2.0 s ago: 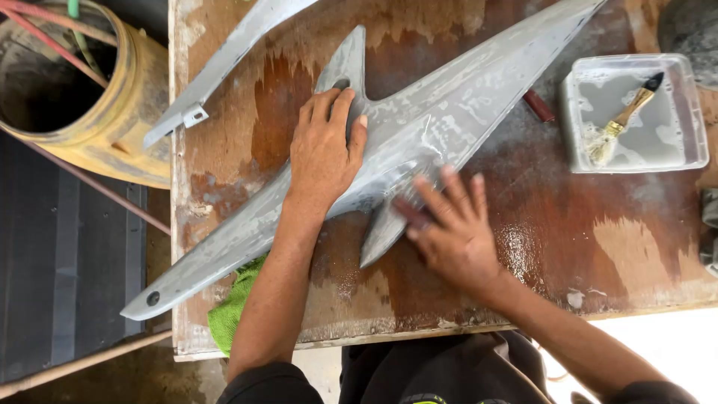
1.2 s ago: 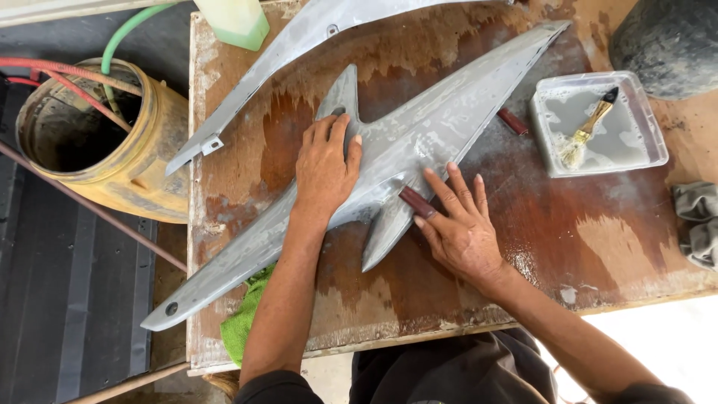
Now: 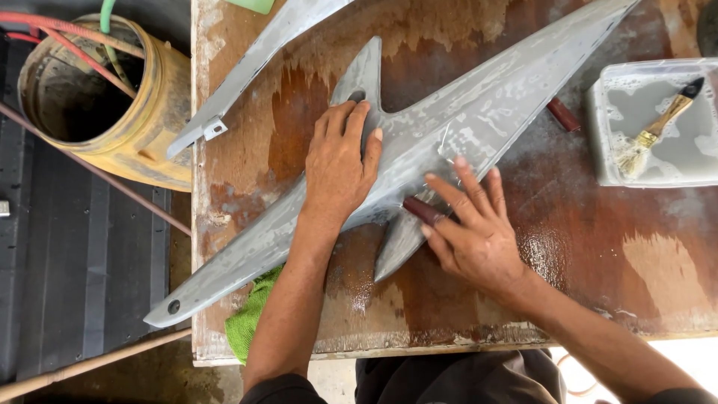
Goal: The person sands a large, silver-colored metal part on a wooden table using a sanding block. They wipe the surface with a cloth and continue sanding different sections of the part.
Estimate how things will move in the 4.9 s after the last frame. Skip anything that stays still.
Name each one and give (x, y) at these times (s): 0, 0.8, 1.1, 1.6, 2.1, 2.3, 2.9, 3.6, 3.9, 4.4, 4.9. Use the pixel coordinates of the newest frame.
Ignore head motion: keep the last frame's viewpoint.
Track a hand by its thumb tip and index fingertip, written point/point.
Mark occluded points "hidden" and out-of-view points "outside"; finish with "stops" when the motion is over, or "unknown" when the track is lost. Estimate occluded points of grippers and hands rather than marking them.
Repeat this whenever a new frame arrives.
large silver-gray pointed panel: (395, 155) (395, 154) (404, 151) (382, 163) (382, 163) (382, 163) (400, 148) (399, 144) (398, 145) (398, 148) (398, 152)
maroon sandpaper roll: (423, 210) (462, 185) (449, 190) (609, 95) (613, 110) (622, 97) (415, 183) (416, 199) (407, 217) (413, 208) (429, 193)
left hand: (377, 131)/(366, 104) (378, 133)/(365, 105) (413, 158)/(408, 120) (558, 163)/(574, 134) (596, 172)/(578, 162) (575, 158)/(579, 125) (416, 133)/(407, 105) (412, 125)/(405, 99) (414, 127)/(405, 99) stops
right hand: (424, 226)/(418, 210) (458, 195)/(455, 188) (445, 207)/(450, 204) (603, 111)/(620, 116) (614, 120)/(629, 120) (623, 106)/(624, 101) (410, 197)/(421, 198) (409, 206)/(416, 208) (408, 228)/(402, 220) (407, 214)/(410, 214) (427, 201)/(425, 199)

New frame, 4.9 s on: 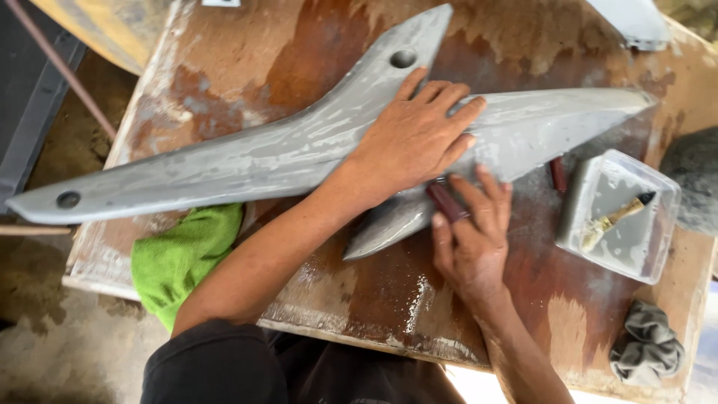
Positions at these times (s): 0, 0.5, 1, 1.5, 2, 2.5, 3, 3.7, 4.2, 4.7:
maroon sandpaper roll: (445, 202) (434, 220) (478, 207) (443, 232) (463, 201) (460, 210) (430, 228) (429, 229) (438, 223) (430, 226)
right hand: (439, 209)/(437, 206) (425, 227)/(421, 206) (466, 213)/(457, 199) (435, 238)/(429, 219) (454, 206)/(450, 195) (449, 216)/(449, 186) (420, 234)/(419, 210) (418, 237)/(415, 213) (429, 227)/(424, 199) (420, 234)/(420, 207)

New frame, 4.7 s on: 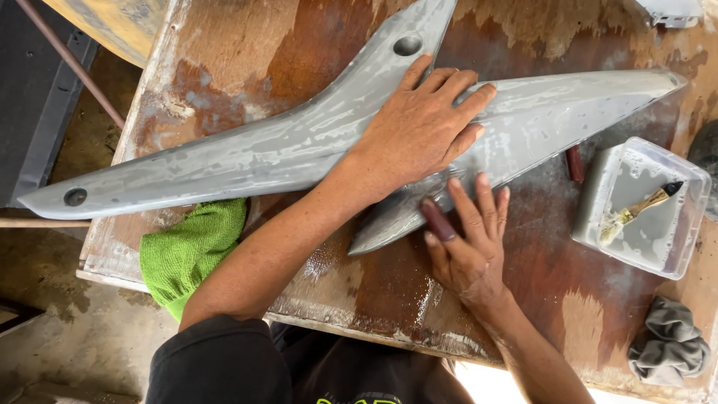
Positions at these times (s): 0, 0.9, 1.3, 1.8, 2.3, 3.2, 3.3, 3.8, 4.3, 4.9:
maroon sandpaper roll: (439, 220) (450, 216) (462, 205) (510, 181) (513, 175) (471, 203) (467, 206) (468, 204) (471, 196) (432, 226)
right hand: (428, 228)/(429, 200) (439, 225)/(437, 200) (451, 214)/(449, 189) (496, 191)/(505, 161) (497, 189)/(509, 157) (460, 214)/(456, 182) (458, 217)/(454, 189) (458, 216)/(459, 186) (461, 209)/(458, 186) (422, 238)/(418, 211)

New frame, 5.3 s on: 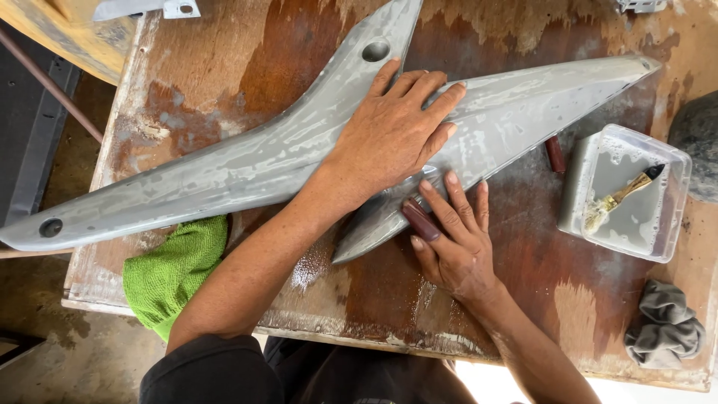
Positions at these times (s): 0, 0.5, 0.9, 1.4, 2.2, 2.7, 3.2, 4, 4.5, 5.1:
large silver-gray pointed panel: (392, 138) (392, 140) (391, 142) (390, 144) (436, 158) (421, 158) (421, 158) (421, 158) (421, 158) (401, 163)
maroon sandpaper roll: (421, 221) (430, 214) (425, 218) (462, 189) (513, 209) (714, 326) (708, 348) (695, 348) (652, 284) (488, 168)
gray cloth: (663, 325) (663, 325) (663, 325) (663, 325) (663, 325) (663, 325) (631, 324) (607, 330) (538, 270) (427, 161)
left hand: (446, 124)/(456, 90) (448, 127)/(456, 92) (446, 128)/(454, 94) (447, 130)/(453, 94) (441, 147)/(458, 112) (566, 278)/(595, 257) (610, 331)/(669, 309) (633, 335)/(623, 304) (599, 247)/(622, 236) (404, 82)/(407, 72)
right hand: (411, 233)/(407, 207) (423, 225)/(413, 193) (419, 226)/(409, 199) (453, 198)/(454, 167) (497, 224)/(500, 221) (700, 325)/(690, 307) (676, 362)/(706, 343) (601, 350)/(676, 325) (586, 293)/(646, 262) (432, 197)/(478, 145)

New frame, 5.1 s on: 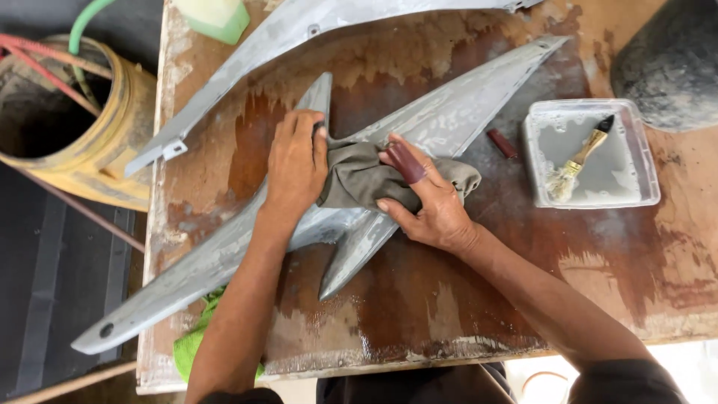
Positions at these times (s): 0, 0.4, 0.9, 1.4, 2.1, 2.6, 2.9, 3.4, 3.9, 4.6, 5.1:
maroon sandpaper roll: (406, 163) (377, 214) (363, 315) (386, 302) (430, 295) (462, 199) (445, 266) (399, 288) (434, 249) (514, 151) (490, 172)
gray cloth: (376, 176) (367, 199) (350, 283) (357, 311) (406, 303) (432, 234) (416, 278) (348, 289) (375, 280) (463, 192) (463, 199)
left hand: (323, 131)/(324, 123) (291, 106)/(321, 121) (284, 109)/(321, 126) (315, 167)/(315, 154) (389, 334)/(388, 298) (406, 275)/(413, 246) (389, 324)/(400, 300) (315, 321)/(301, 300) (330, 333)/(313, 323) (438, 264)/(433, 232) (444, 289)/(468, 235)
right hand: (377, 201)/(385, 150) (364, 231)/(358, 209) (358, 331)/(346, 317) (382, 327)/(367, 297) (428, 317)/(417, 292) (460, 230)/(449, 192) (447, 291)/(427, 261) (396, 289)/(381, 284) (433, 264)/(416, 242) (502, 193)/(513, 170) (464, 211)/(485, 162)

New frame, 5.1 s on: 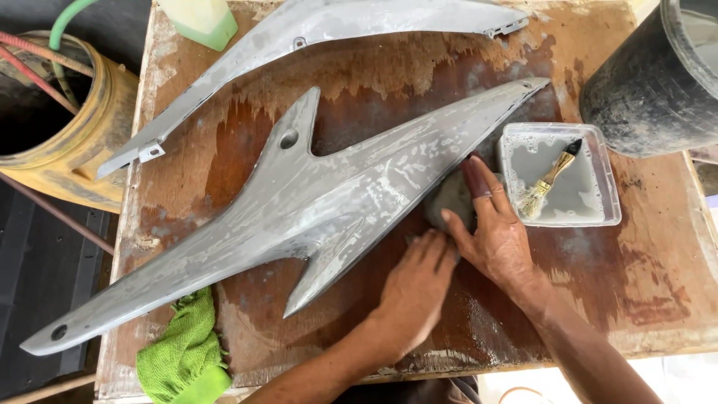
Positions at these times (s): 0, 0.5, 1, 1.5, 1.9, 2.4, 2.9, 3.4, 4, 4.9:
large silver-gray pointed panel: (337, 202) (337, 202) (333, 194) (327, 175) (322, 171) (317, 169) (320, 169) (329, 166) (332, 169) (330, 173)
maroon sandpaper roll: (476, 178) (483, 219) (437, 166) (392, 184) (378, 192) (358, 246) (397, 177) (418, 146) (399, 162) (414, 149)
gray cloth: (449, 204) (466, 256) (508, 242) stops
left hand: (426, 294)/(452, 241) (371, 194)/(369, 170) (377, 164)/(374, 135) (366, 135)/(356, 110) (360, 136)/(356, 109) (357, 136)/(354, 109) (358, 136)/(356, 108) stops
right hand: (448, 217)/(471, 168) (485, 242)/(481, 227) (407, 195)/(422, 151) (380, 203)/(376, 171) (373, 212)/(365, 181) (356, 273)/(342, 237) (382, 205)/(384, 166) (402, 177)/(409, 132) (385, 192)/(382, 152) (403, 180)/(403, 138)

